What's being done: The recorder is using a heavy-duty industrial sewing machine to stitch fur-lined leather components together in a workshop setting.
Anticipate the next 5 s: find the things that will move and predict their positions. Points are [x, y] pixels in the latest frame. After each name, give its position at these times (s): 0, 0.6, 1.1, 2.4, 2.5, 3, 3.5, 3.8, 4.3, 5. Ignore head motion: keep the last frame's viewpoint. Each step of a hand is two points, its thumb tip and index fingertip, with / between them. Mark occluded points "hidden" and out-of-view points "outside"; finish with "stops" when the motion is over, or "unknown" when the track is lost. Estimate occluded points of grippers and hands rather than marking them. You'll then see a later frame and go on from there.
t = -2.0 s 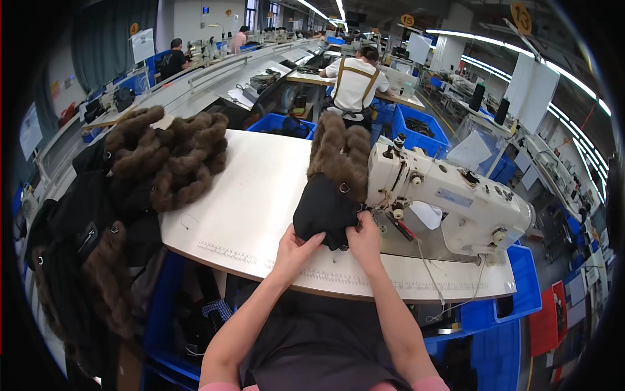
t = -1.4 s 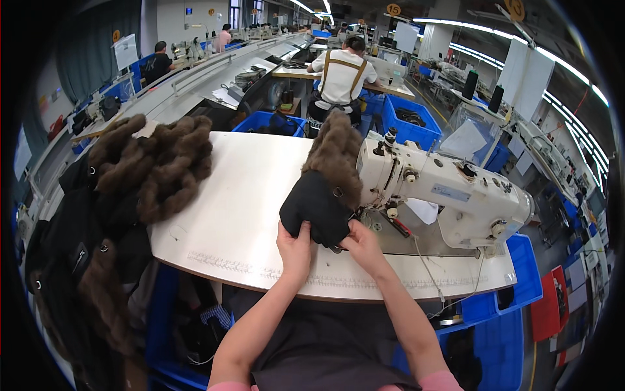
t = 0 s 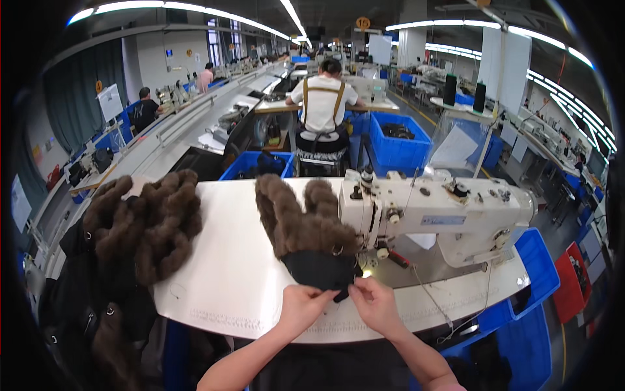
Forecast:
black bag with brown fur trim and handles: [312, 244] [313, 243] [314, 255] [313, 256] [313, 252] [308, 245] [299, 239] [299, 246] [296, 248] [296, 254]
left hand: [335, 291]/[326, 298] [332, 284]/[313, 274] [355, 312]/[346, 308] [348, 305]/[344, 284] [348, 304]/[341, 279] [337, 288]/[333, 281] [311, 284]/[281, 268] [296, 286]/[294, 271] [315, 291]/[302, 285] [297, 290]/[303, 295]
right hand: [352, 289]/[354, 285] [341, 285]/[350, 278] [373, 266]/[376, 257] [363, 296]/[362, 277] [353, 302]/[354, 281] [358, 279]/[362, 262] [331, 296]/[333, 284] [328, 309]/[327, 294] [341, 286]/[336, 287] [344, 304]/[337, 292]

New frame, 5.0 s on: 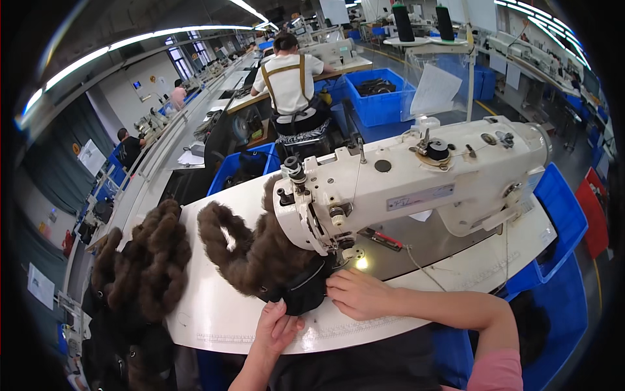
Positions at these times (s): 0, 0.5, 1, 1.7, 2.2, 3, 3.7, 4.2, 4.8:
black bag with brown fur trim and handles: [273, 262] [263, 268] [251, 258] [257, 245] [255, 257] [264, 251] [254, 267] [253, 262] [252, 254]
left hand: [281, 301]/[287, 304] [317, 302]/[330, 281] [293, 295]/[297, 290] [296, 291]/[308, 278] [309, 302]/[319, 278] [302, 305]/[305, 296] [315, 304]/[326, 289] [313, 294]/[309, 283] [310, 269]/[309, 266]
right hand: [340, 301]/[329, 290] [343, 311]/[331, 298] [344, 304]/[328, 293] [332, 286]/[326, 274] [341, 293]/[330, 280] [335, 283]/[331, 275] [349, 282]/[350, 275] [355, 287]/[351, 280] [343, 292]/[328, 281]

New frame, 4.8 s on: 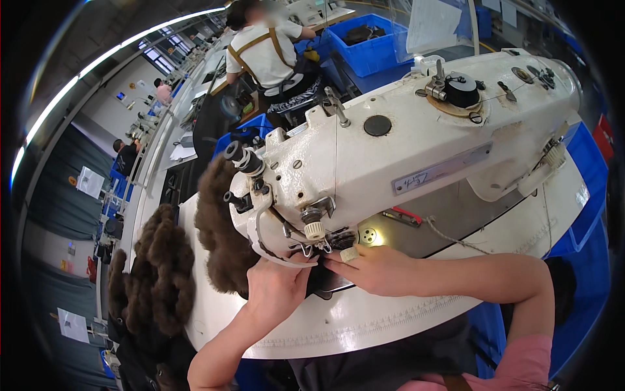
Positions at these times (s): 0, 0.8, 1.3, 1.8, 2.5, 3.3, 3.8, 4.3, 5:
left hand: [311, 261]/[309, 257] [317, 262]/[317, 255] [312, 267]/[323, 265] [315, 277]/[322, 270] [332, 285]/[322, 275] [328, 279]/[325, 273] [316, 271]/[313, 270] [322, 275]/[313, 265] [325, 270]/[315, 266]
right hand: [354, 280]/[335, 269] [339, 283]/[339, 271] [342, 272]/[343, 262] [342, 273]/[342, 272] [349, 267]/[361, 260] [341, 285]/[348, 268] [337, 282]/[342, 275] [348, 287]/[340, 281] [350, 297]/[337, 282]

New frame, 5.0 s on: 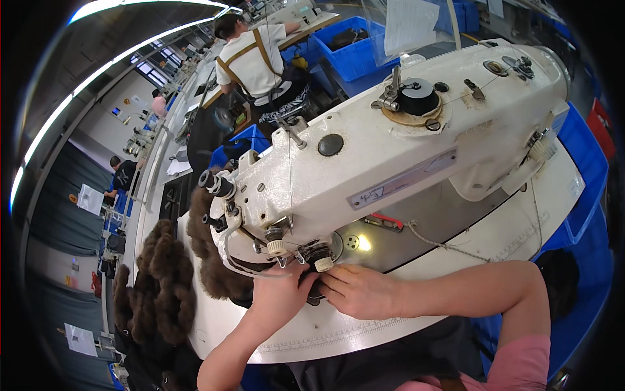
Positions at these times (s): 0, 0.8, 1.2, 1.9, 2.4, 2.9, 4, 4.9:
black bag with brown fur trim and handles: [237, 276] [236, 272] [239, 272] [256, 261] [264, 253] [256, 259] [242, 254] [238, 268]
left hand: [314, 277]/[305, 273] [308, 274]/[304, 269] [309, 286]/[316, 267] [334, 288]/[334, 270] [338, 292]/[338, 270] [340, 291]/[341, 271] [304, 282]/[299, 283] [304, 284]/[301, 280]
right hand: [340, 301]/[327, 287] [335, 300]/[319, 283] [329, 317]/[319, 284] [353, 277]/[359, 275] [369, 265]/[356, 260] [372, 269]/[374, 267] [341, 266]/[344, 260] [335, 273]/[333, 266]

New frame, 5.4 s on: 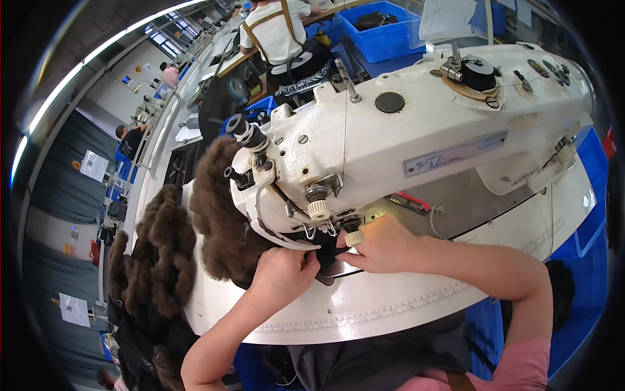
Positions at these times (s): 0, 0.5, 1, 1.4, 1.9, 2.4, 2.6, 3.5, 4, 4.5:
black bag with brown fur trim and handles: [242, 244] [239, 243] [247, 240] [244, 240] [249, 243] [247, 249] [249, 247] [244, 242] [247, 227] [248, 241]
left hand: [312, 260]/[312, 254] [314, 259]/[318, 239] [321, 265]/[327, 251] [331, 271]/[322, 264] [322, 259]/[318, 253] [318, 260]/[317, 252] [316, 259]/[317, 251] [323, 256]/[317, 246] [323, 254]/[324, 244] [326, 252]/[323, 247]
right hand: [345, 259]/[355, 247] [342, 271]/[337, 263] [351, 271]/[350, 269] [360, 261]/[364, 256] [357, 269]/[356, 262] [356, 269]/[339, 254] [358, 268]/[340, 254] [353, 265]/[335, 249] [355, 271]/[339, 256] [356, 272]/[346, 261]

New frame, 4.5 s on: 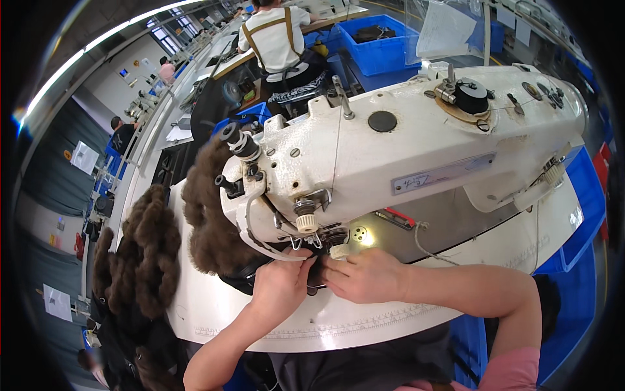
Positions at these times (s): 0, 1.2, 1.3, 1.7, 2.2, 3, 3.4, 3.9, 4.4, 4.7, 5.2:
black bag with brown fur trim and handles: [234, 246] [237, 260] [236, 260] [247, 266] [258, 256] [243, 242] [243, 244] [241, 297] [232, 292] [231, 291] [235, 280]
left hand: [311, 262]/[308, 257] [309, 269]/[308, 265] [310, 267]/[308, 267] [339, 287]/[339, 270] [344, 287]/[344, 267] [310, 282]/[313, 267] [302, 288]/[284, 291] [323, 284]/[301, 286] [314, 297]/[306, 284] [311, 301]/[303, 290] [313, 304]/[309, 298]
right hand: [340, 283]/[330, 272] [354, 270]/[330, 260] [353, 269]/[330, 258] [355, 266]/[337, 256] [370, 265]/[375, 265] [335, 263]/[334, 257] [335, 259]/[338, 253] [342, 265]/[348, 261] [348, 273]/[351, 268] [347, 286]/[347, 282] [341, 277]/[334, 267]

